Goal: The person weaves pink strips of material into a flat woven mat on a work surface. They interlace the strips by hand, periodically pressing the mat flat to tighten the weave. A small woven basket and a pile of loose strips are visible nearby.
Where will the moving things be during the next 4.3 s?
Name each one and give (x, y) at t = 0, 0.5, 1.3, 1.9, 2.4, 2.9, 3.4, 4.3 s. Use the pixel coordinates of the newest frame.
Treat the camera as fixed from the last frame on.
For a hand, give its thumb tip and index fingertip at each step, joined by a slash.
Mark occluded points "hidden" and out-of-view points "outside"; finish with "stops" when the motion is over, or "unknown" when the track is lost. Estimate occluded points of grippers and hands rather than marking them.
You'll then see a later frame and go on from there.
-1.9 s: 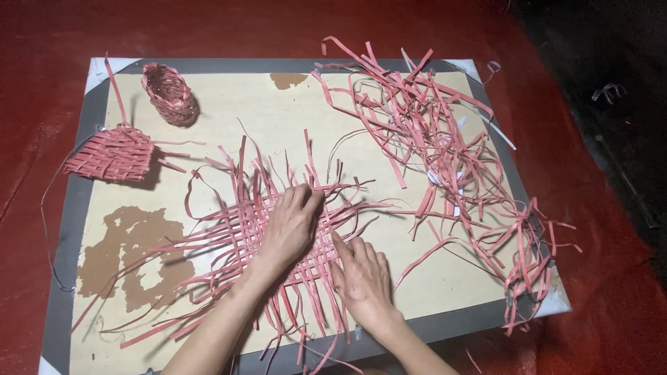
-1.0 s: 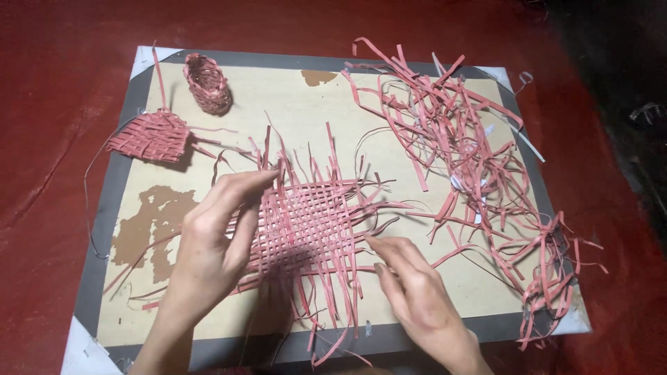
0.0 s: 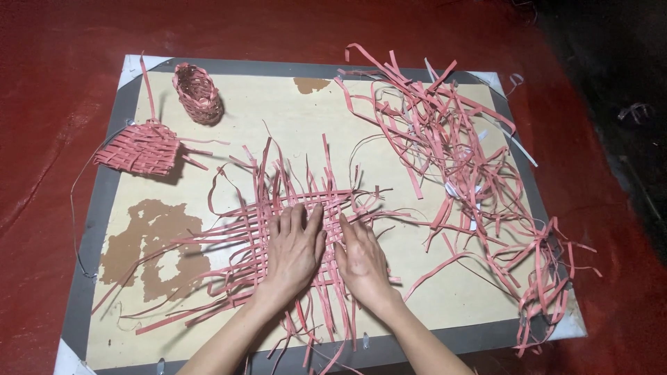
left hand: (323, 234)/(319, 208) (314, 231)/(309, 207) (313, 232)/(306, 216) (312, 234)/(306, 223) (311, 234)/(307, 226) (314, 233)/(303, 224) (314, 233)/(303, 223) (311, 231)/(292, 205)
right hand: (337, 245)/(339, 214) (332, 244)/(332, 214) (324, 232)/(324, 208) (325, 234)/(324, 216) (326, 235)/(325, 220) (325, 232)/(322, 214) (326, 232)/(324, 209) (324, 232)/(318, 198)

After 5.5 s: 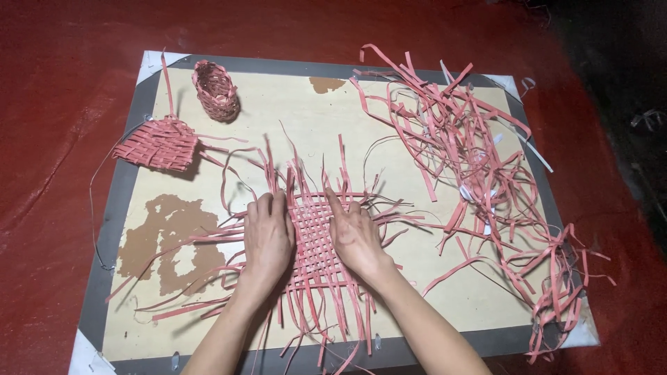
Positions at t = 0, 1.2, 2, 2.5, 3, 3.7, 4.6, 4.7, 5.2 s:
left hand: (287, 219)/(282, 194) (289, 221)/(286, 203) (283, 224)/(280, 191) (287, 312)/(290, 274) (324, 261)/(348, 230) (339, 239)/(360, 213) (326, 247)/(340, 219) (301, 260)/(315, 229) (263, 303)/(277, 278)
right hand: (335, 222)/(329, 190) (337, 227)/(319, 197) (340, 230)/(327, 206) (379, 256)/(367, 243) (365, 263)/(367, 241) (367, 264)/(365, 245) (374, 272)/(372, 244) (388, 262)/(383, 233) (380, 252)/(362, 213)

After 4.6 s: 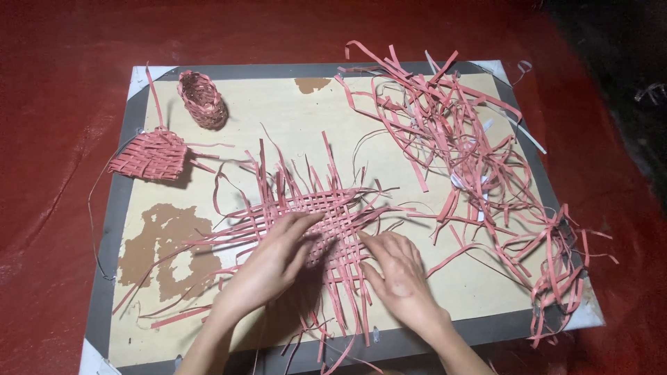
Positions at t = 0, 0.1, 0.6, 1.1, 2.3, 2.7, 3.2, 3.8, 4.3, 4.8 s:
left hand: (312, 243)/(324, 215) (284, 257)/(298, 225) (250, 299)/(263, 275) (222, 310)/(232, 291) (289, 272)/(280, 235) (340, 276)/(333, 234) (338, 276)/(333, 236) (316, 293)/(327, 243) (319, 283)/(328, 236) (292, 275)/(316, 235)
right hand: (363, 265)/(361, 237) (374, 254)/(369, 226) (370, 246)/(351, 209) (357, 260)/(347, 237) (360, 253)/(360, 232) (357, 253)/(355, 238) (354, 257)/(351, 239) (368, 285)/(356, 245) (361, 268)/(358, 239) (373, 251)/(369, 224)

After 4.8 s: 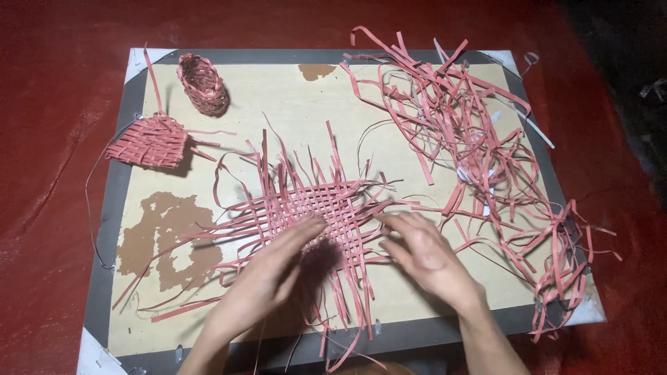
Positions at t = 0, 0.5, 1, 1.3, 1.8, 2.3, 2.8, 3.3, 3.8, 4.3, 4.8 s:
long pink strip: hidden hidden hidden (411, 59) (418, 132) (476, 83) (631, 50) (516, 72) hidden hidden hidden
left hand: (297, 266)/(323, 227) (347, 236)/(337, 196) (355, 243)/(340, 202) stops
right hand: (380, 244)/(376, 216) (508, 220)/(505, 202) (502, 187)/(493, 173) (431, 165)/(428, 160) (414, 151)/(419, 146) (487, 111)/(483, 105) outside/(660, 91) (534, 93)/(528, 83) (453, 145)/(460, 132) (434, 131)/(426, 134) (448, 118)/(452, 102)

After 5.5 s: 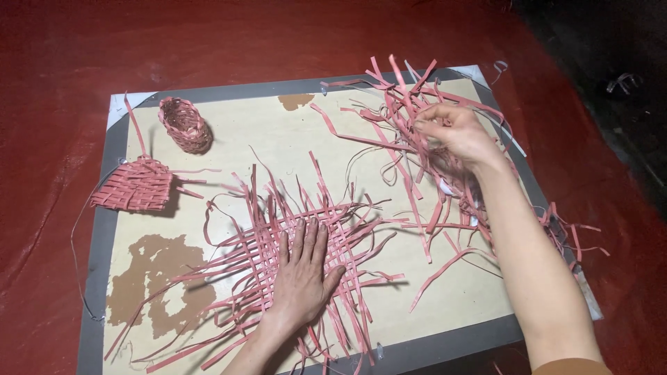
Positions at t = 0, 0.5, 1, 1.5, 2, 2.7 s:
curved pink strip: hidden hidden (474, 194) (489, 166) (649, 111) (362, 223)
left hand: (344, 266)/(325, 226) (345, 267)/(326, 227) (345, 268)/(327, 227) (345, 267)/(326, 226) (345, 267)/(327, 226) (286, 265)/(280, 213)
right hand: (414, 125)/(416, 125) (475, 116)/(474, 114) (468, 200)/(472, 198) (487, 170)/(488, 166) (632, 143)/(610, 150) (418, 292)/(414, 319)

